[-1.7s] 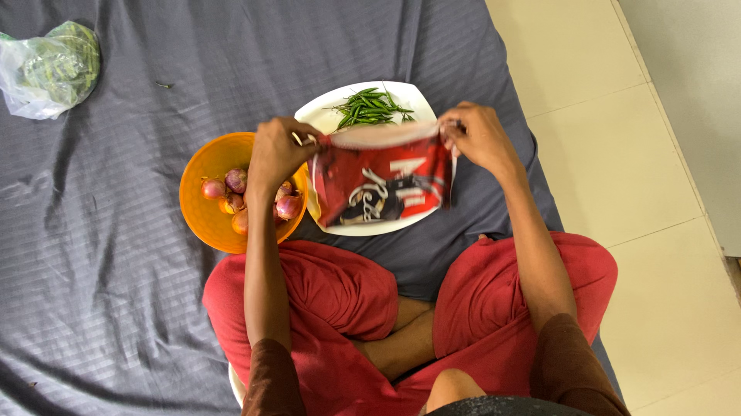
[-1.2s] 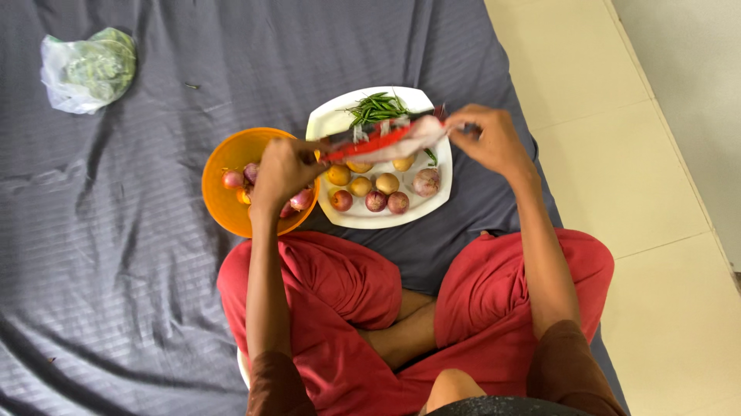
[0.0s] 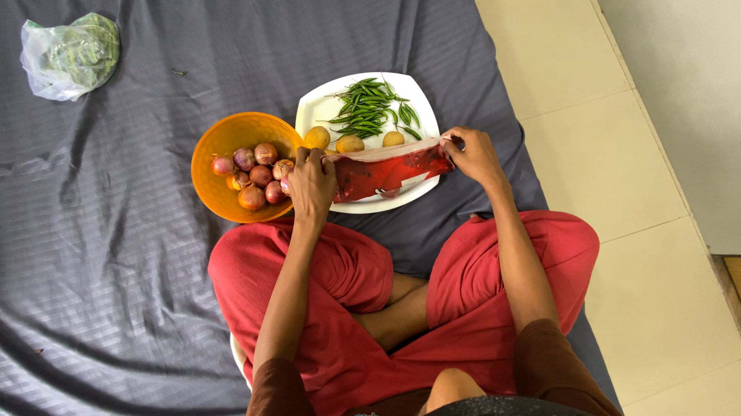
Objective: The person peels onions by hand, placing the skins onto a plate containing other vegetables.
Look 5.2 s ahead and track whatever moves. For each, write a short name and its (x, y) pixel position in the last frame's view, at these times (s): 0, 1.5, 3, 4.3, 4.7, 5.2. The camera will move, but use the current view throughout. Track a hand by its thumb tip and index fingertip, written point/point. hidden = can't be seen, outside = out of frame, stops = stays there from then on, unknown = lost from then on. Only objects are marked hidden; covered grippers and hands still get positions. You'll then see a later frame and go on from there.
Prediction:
red printed cloth: (388, 171) (361, 171) (384, 160) (402, 161) (409, 160) (399, 148)
pink onion: (286, 185) (286, 185) (286, 185) (292, 180) (291, 178) (388, 172)
left hand: (323, 158)/(320, 153) (342, 194)/(342, 178) (386, 188)/(386, 161) (293, 190)/(286, 167) (289, 191)/(291, 165) (390, 187)/(387, 165)
right hand: (444, 141)/(442, 142) (389, 176)/(381, 149) (408, 159)/(406, 154) (411, 154)/(401, 148) (419, 146)/(411, 140) (407, 165)/(407, 147)

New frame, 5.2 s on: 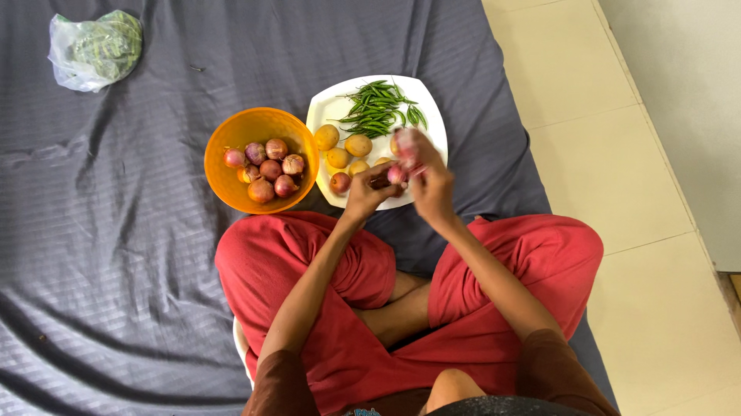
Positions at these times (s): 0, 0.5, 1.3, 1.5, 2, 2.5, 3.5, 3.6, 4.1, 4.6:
red printed cloth: (408, 150) (381, 173) (382, 175) (374, 182) (375, 182) (375, 180) (378, 179) (384, 176) stops
pink onion: (396, 174) (370, 181) hidden hidden hidden hidden hidden hidden hidden hidden
left hand: (397, 190)/(395, 168) (392, 188)/(385, 175) (386, 185)/(384, 171) (376, 184)/(370, 172) (374, 179)/(373, 162) (378, 181)/(373, 164) (377, 191)/(376, 174) (382, 187)/(381, 174) (376, 181)/(379, 168) (364, 168)/(375, 166)
right hand: (415, 167)/(415, 150) (385, 185)/(381, 164) (386, 189)/(381, 165) (379, 189)/(370, 176) (379, 193)/(368, 182) (380, 187)/(368, 179) (378, 182)/(371, 174) (391, 178)/(386, 162) (392, 178)/(385, 162) (383, 182)/(372, 175)

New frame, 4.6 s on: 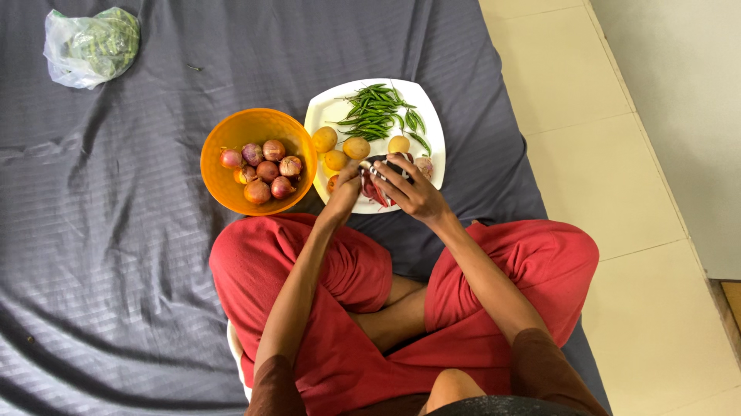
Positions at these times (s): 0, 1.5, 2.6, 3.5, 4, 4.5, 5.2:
red printed cloth: (383, 180) (401, 159) (381, 177) stops
left hand: (363, 167)/(374, 165) (354, 388)/(350, 362) (383, 178)/(383, 161) (375, 175)/(382, 164) (369, 173)/(383, 166) (372, 167)/(381, 153) (373, 166)/(385, 158)
right hand: (382, 182)/(371, 175) (413, 164)/(391, 157) (382, 182)/(381, 165) (384, 184)/(379, 175) (386, 183)/(379, 177) (382, 183)/(373, 176) (383, 180)/(379, 169)

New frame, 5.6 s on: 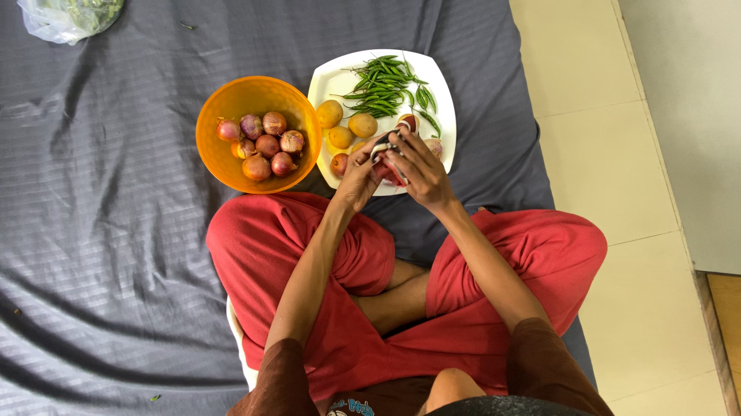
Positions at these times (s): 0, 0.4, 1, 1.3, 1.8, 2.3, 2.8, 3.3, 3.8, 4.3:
red printed cloth: (388, 157) (372, 168) (379, 161) (388, 162) (397, 157) (392, 159) (383, 170) (382, 171) (381, 167) (387, 165)
left hand: (379, 150)/(387, 134) (366, 141)/(384, 128) (377, 150)/(385, 129) (378, 152)/(385, 136) (373, 147)/(390, 129) (375, 146)/(391, 132) (390, 165)/(385, 130) (391, 167)/(388, 123) (376, 150)/(380, 121) (380, 154)/(379, 127)
right hand: (389, 161)/(386, 149) (380, 177)/(368, 169) (386, 170)/(374, 162) (391, 167)/(389, 155) (402, 160)/(402, 145) (393, 165)/(392, 150) (385, 174)/(382, 164) (382, 179)/(377, 169) (383, 174)/(378, 166) (386, 169)/(382, 161)

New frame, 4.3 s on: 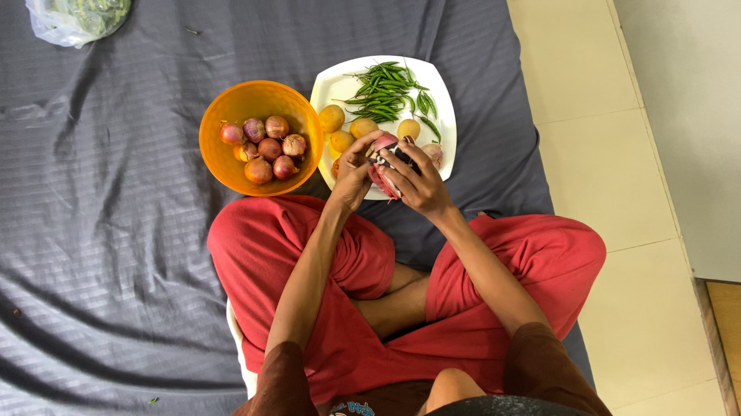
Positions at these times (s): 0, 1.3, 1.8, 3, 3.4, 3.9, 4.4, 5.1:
red printed cloth: (388, 169) (386, 161) (396, 151) (418, 128) (397, 144) (404, 153) (409, 155) (419, 141)
pink onion: (384, 143) hidden hidden (387, 141) (385, 142) hidden hidden (411, 158)
left hand: (380, 159)/(380, 132) (381, 157)/(383, 135) (380, 160)/(379, 132) (387, 151)/(380, 128) (388, 158)/(384, 133) (394, 169)/(395, 144) (398, 169)/(400, 144) (398, 159)/(398, 155)
right hand: (386, 173)/(383, 165) (387, 170)/(382, 153) (407, 158)/(393, 141) (416, 154)/(413, 124) (387, 165)/(378, 152) (389, 175)/(382, 155) (397, 169)/(396, 149) (414, 148)/(414, 133)

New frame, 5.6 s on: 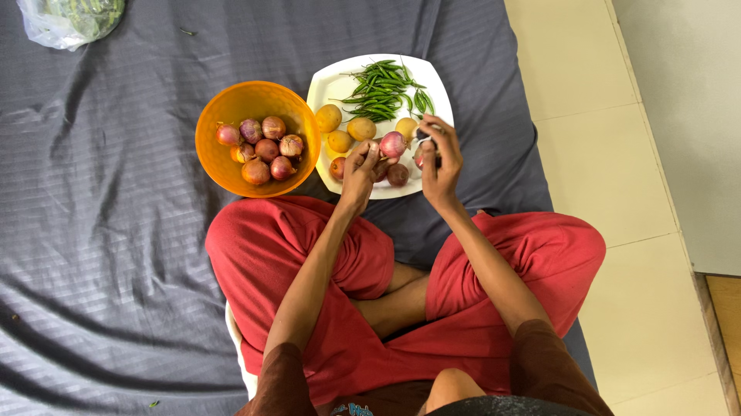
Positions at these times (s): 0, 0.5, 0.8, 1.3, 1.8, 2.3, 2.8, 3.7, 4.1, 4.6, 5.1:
red printed cloth: (423, 134) (401, 144) (396, 150) (393, 151) (394, 152) (417, 135) (410, 147) (409, 154) (406, 157) (407, 152) (395, 162)
pink onion: (393, 144) (395, 154) (393, 156) (400, 154) (407, 153) (414, 152) (409, 157) (406, 167) (401, 169) (404, 164) (393, 173)
left hand: (374, 144)/(387, 150) (383, 152)/(393, 157) (385, 156)/(392, 154) (387, 157)/(393, 156) (384, 158)/(393, 156) (399, 159)/(399, 154) (404, 167)/(399, 143) (402, 173)/(406, 152) (398, 167)/(407, 150) (401, 167)/(404, 150) (398, 173)/(400, 152)
right hand: (425, 139)/(421, 123) (408, 145)/(399, 133) (398, 151)/(390, 140) (398, 149)/(392, 141) (396, 153)/(391, 145) (429, 128)/(408, 129) (413, 147)/(407, 130) (423, 152)/(411, 136) (421, 157)/(409, 138) (419, 154)/(411, 135) (405, 170)/(395, 149)

